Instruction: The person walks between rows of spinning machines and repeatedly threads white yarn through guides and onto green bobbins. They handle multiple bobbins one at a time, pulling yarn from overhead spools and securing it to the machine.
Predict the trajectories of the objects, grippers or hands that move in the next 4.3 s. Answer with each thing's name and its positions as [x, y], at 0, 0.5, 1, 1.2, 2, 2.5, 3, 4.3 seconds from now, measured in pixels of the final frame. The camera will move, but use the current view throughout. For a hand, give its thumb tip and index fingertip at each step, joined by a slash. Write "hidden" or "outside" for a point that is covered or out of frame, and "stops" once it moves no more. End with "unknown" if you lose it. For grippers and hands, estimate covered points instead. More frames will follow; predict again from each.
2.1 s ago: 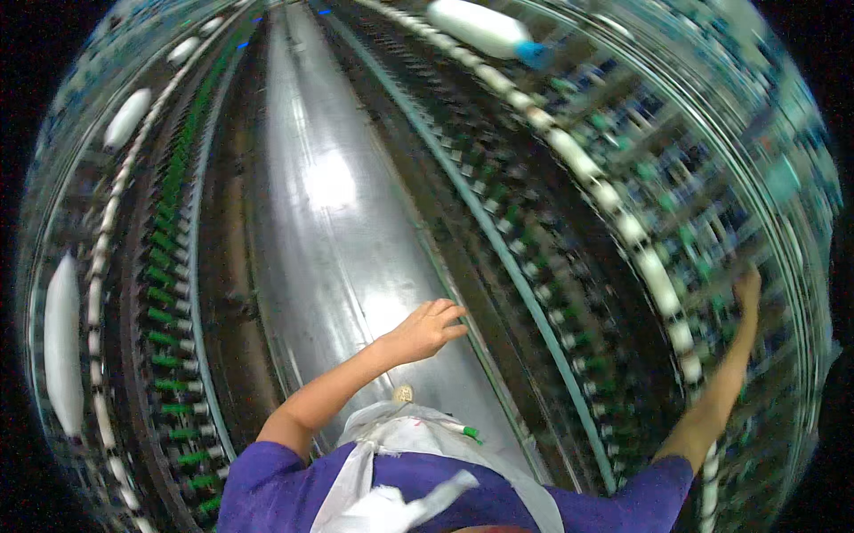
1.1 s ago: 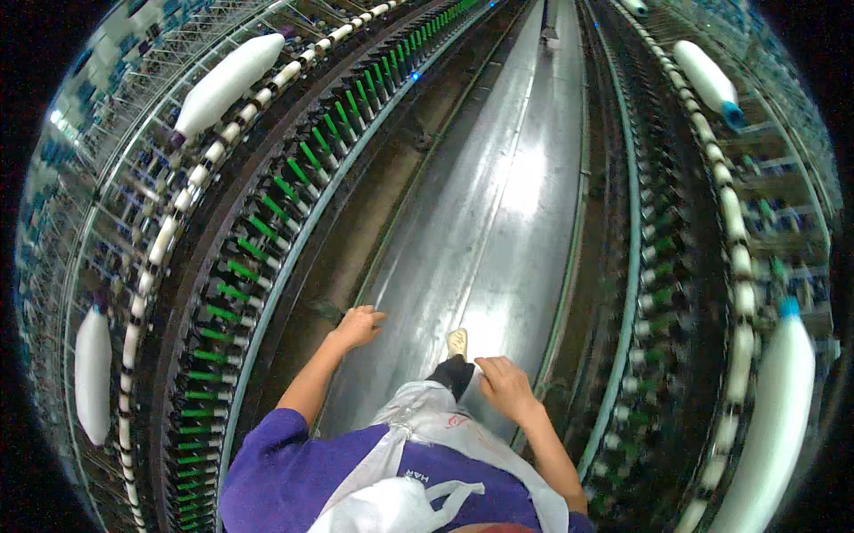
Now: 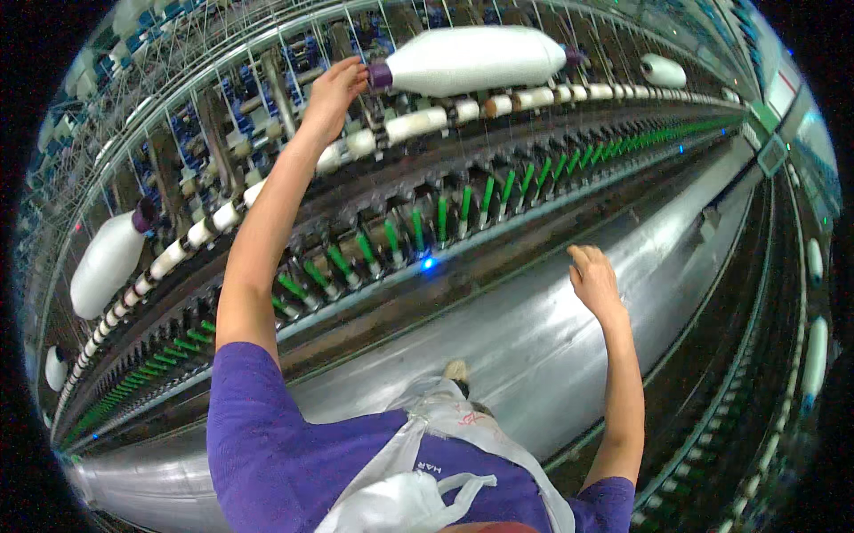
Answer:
white roving bobbin with purple core: [474, 60] [464, 64] [545, 61] [544, 68] [557, 60] [557, 60] [557, 60] hidden
left hand: [351, 69]/[354, 62] [365, 44]/[369, 38] [347, 60]/[344, 61] [354, 63]/[354, 61] [394, 98]/[364, 84] [339, 112]/[320, 98] [568, 67]/[558, 51] [658, 60]/[654, 57]
right hand: [574, 269]/[572, 249] [552, 70]/[532, 33] [603, 71]/[601, 50] [607, 76]/[604, 52] [623, 171]/[628, 147] [617, 324]/[617, 309] [679, 283]/[680, 275] [715, 225]/[713, 223]

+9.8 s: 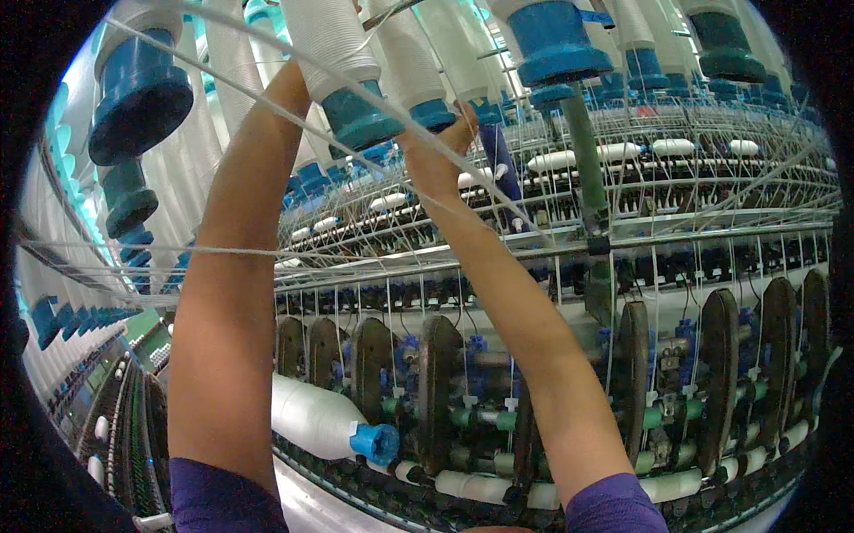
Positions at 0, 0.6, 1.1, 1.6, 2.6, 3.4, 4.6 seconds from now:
white roving strand: hidden hidden [493, 345] [473, 291] [484, 279] [463, 293] [509, 277]
left hand: [351, 26]/[345, 23] [413, 143]/[409, 138] [412, 267]/[417, 251] [502, 337]/[482, 310] [508, 310]/[494, 287] [516, 355]/[512, 332] [524, 296]/[524, 299]
right hand: [394, 127]/[457, 103] [503, 110]/[497, 118] [419, 93]/[455, 72] unknown

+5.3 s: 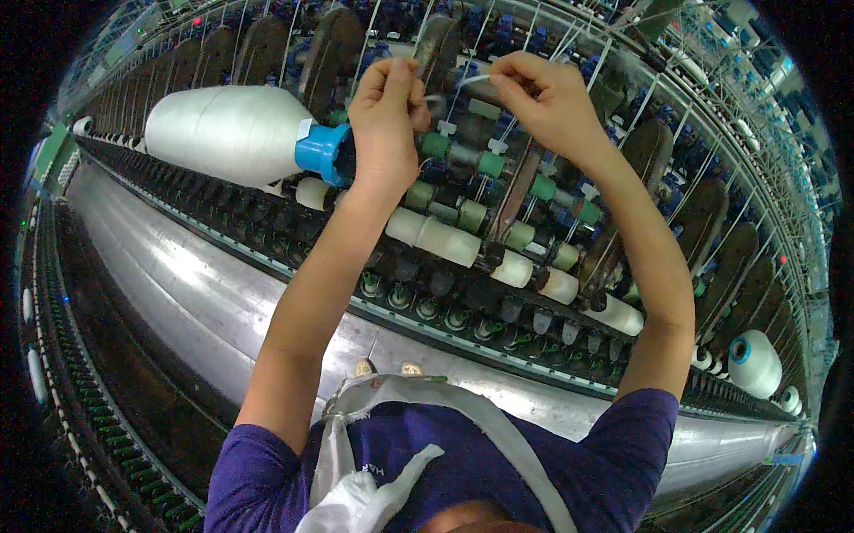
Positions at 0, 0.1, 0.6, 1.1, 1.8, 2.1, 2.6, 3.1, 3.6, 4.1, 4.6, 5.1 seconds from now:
white roving strand: [470, 81] [474, 82] [464, 92] [452, 111] hidden hidden hidden hidden hidden hidden hidden hidden
left hand: [408, 61]/[427, 70] [434, 68]/[451, 92] [415, 206]/[410, 198] [340, 439]/[339, 421] [458, 189]/[451, 185] [461, 172]/[460, 168] [466, 185]/[466, 177] [245, 319]/[243, 309] [154, 312]/[153, 302] [140, 360]/[141, 361] [72, 301]/[69, 300] unknown
right hand: [491, 82]/[490, 74] [495, 82]/[494, 75] [478, 93]/[479, 87] [471, 103]/[468, 102] [462, 108]/[455, 100] [481, 109]/[473, 102] [494, 111]/[481, 97] [398, 132]/[421, 116] [146, 211]/[148, 205] [96, 260]/[96, 261] [96, 219]/[96, 218] [43, 272]/[42, 274]

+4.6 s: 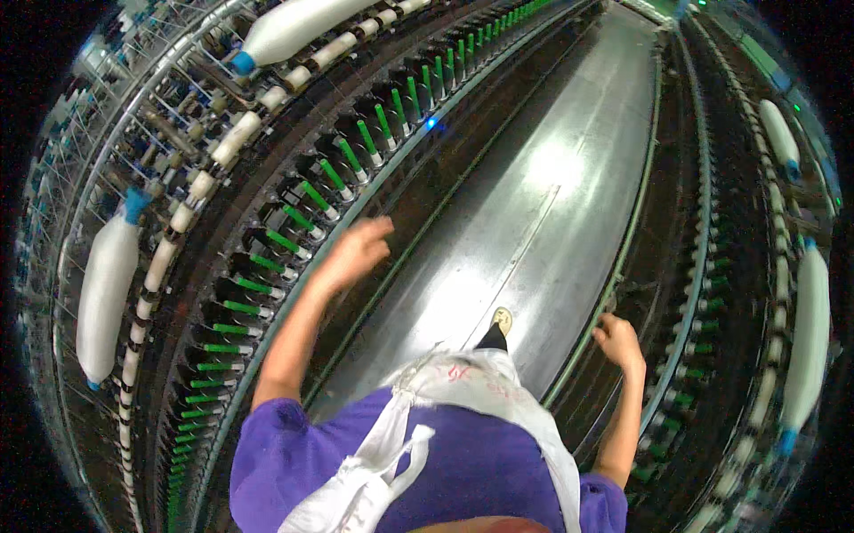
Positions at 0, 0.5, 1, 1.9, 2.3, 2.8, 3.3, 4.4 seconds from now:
white roving bobbin with blue core: [302, 23] [310, 25] [244, 99] stops
left hand: [383, 250]/[388, 226] [243, 84]/[245, 33] [172, 165]/[161, 131] [364, 22]/[351, 18] [348, 28]/[324, 26] [360, 31]/[326, 33] [343, 28]/[317, 27] [352, 37]/[349, 39]
right hand: [595, 335]/[601, 321] [475, 29]/[472, 25] outside [315, 1]/[319, 0] stops

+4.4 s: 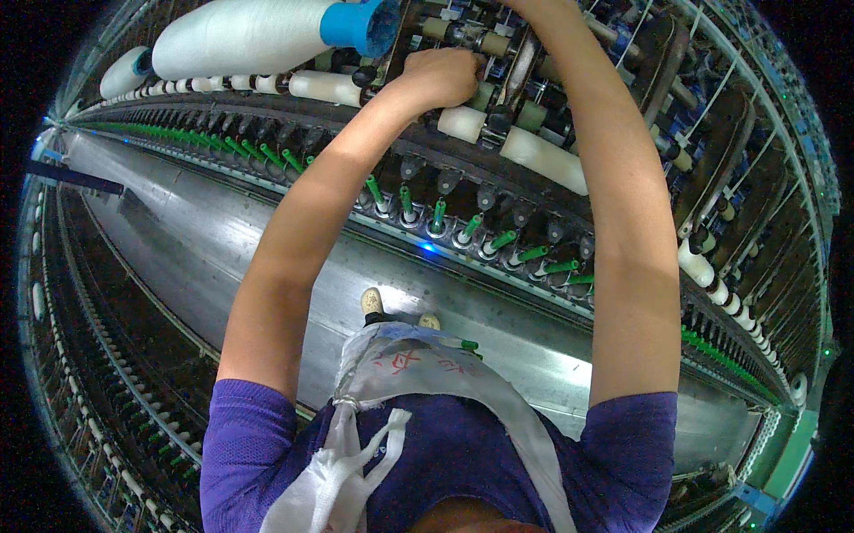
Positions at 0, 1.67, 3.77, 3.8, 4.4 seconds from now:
left hand: [463, 79]/[474, 76] [196, 243]/[198, 226] [90, 174]/[91, 171] [88, 172]/[89, 169] [79, 161]/[80, 162]
right hand: outside [121, 133]/[129, 112] [107, 156]/[109, 155] [104, 156]/[106, 155] [91, 152]/[91, 153]

